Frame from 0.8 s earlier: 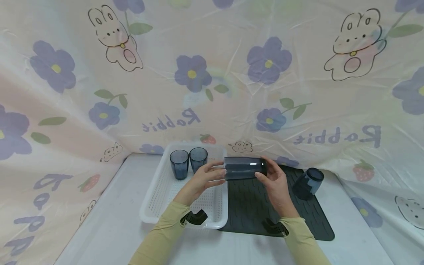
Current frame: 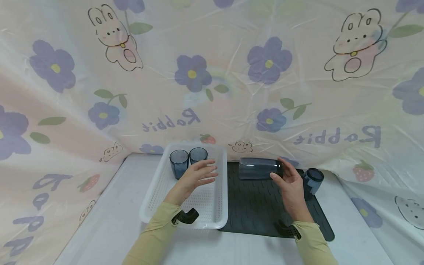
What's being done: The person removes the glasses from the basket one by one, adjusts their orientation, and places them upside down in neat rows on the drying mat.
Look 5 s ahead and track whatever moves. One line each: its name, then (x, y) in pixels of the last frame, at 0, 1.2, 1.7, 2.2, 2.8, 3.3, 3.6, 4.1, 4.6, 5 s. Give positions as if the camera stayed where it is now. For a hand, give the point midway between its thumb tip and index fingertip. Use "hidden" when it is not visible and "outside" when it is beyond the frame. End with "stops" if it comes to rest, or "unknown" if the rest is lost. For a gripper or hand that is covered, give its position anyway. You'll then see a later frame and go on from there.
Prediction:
blue translucent glass: (260, 169) (274, 173) (279, 175) (282, 176) (285, 176) stops
left hand: (215, 165) (189, 164) (183, 163) (176, 159) (170, 155) (169, 154) (169, 153) (168, 151) (171, 151) (172, 150)
right hand: (278, 166) (293, 170) (298, 173) (301, 174) (304, 172) (303, 171) (302, 171) (300, 171) (300, 170) (297, 170)

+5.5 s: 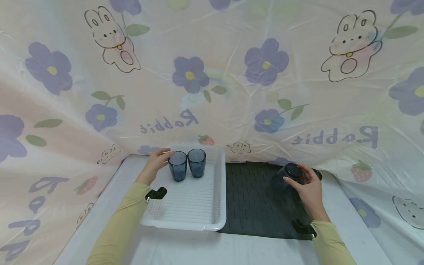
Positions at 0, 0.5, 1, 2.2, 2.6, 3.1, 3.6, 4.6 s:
left hand: (173, 151) (175, 151) (178, 151) (179, 158) stops

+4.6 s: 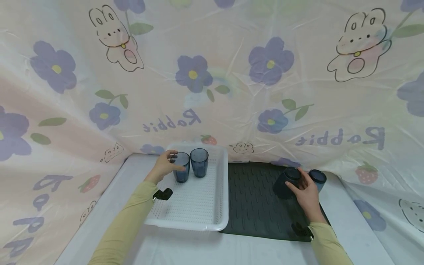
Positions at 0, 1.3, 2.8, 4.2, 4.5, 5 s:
blue translucent glass: (181, 167) (181, 176) (189, 177) (198, 173) (202, 172) (208, 169)
left hand: (183, 160) (182, 168) (183, 169) (187, 166) (190, 165) (195, 162)

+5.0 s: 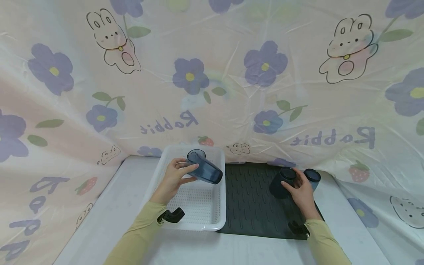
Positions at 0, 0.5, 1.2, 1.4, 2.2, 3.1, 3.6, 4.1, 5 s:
blue translucent glass: (205, 169) (209, 167) (218, 164) (220, 164) (227, 161) (232, 159) (234, 160) (237, 162) (238, 164)
left hand: (192, 163) (198, 161) (206, 158) (208, 158) (214, 155) (219, 154) (221, 155) (224, 157) (225, 158)
right hand: (291, 174) (292, 175) (292, 175) (292, 175) (291, 167) (279, 160) (269, 162) (261, 163) (250, 166)

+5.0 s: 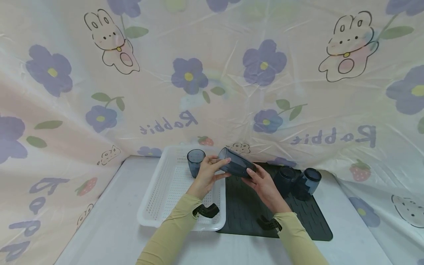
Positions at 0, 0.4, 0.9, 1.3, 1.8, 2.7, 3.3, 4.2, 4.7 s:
blue translucent glass: (237, 163) (238, 164) (242, 164) (248, 164) (253, 165) (260, 167) (262, 170) (265, 173) (267, 175)
left hand: (225, 158) (225, 158) (225, 162) (222, 161) (214, 158) (194, 153) (188, 153) stops
right hand: (250, 166) (252, 165) (257, 164) (263, 162) (269, 160) (276, 162) (278, 164) (278, 165) (276, 169)

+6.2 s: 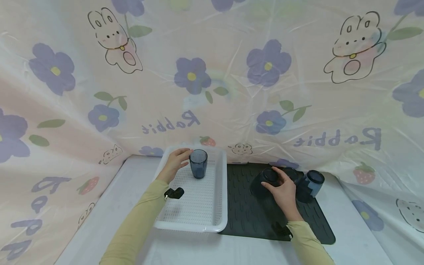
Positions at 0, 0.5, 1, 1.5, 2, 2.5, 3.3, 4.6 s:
blue translucent glass: (198, 163) (198, 163) (198, 163) (198, 163) (199, 163) (200, 164) (201, 170) (195, 177)
left hand: (192, 150) (193, 150) (193, 150) (195, 151) (201, 154) (203, 156) (203, 163) (193, 169)

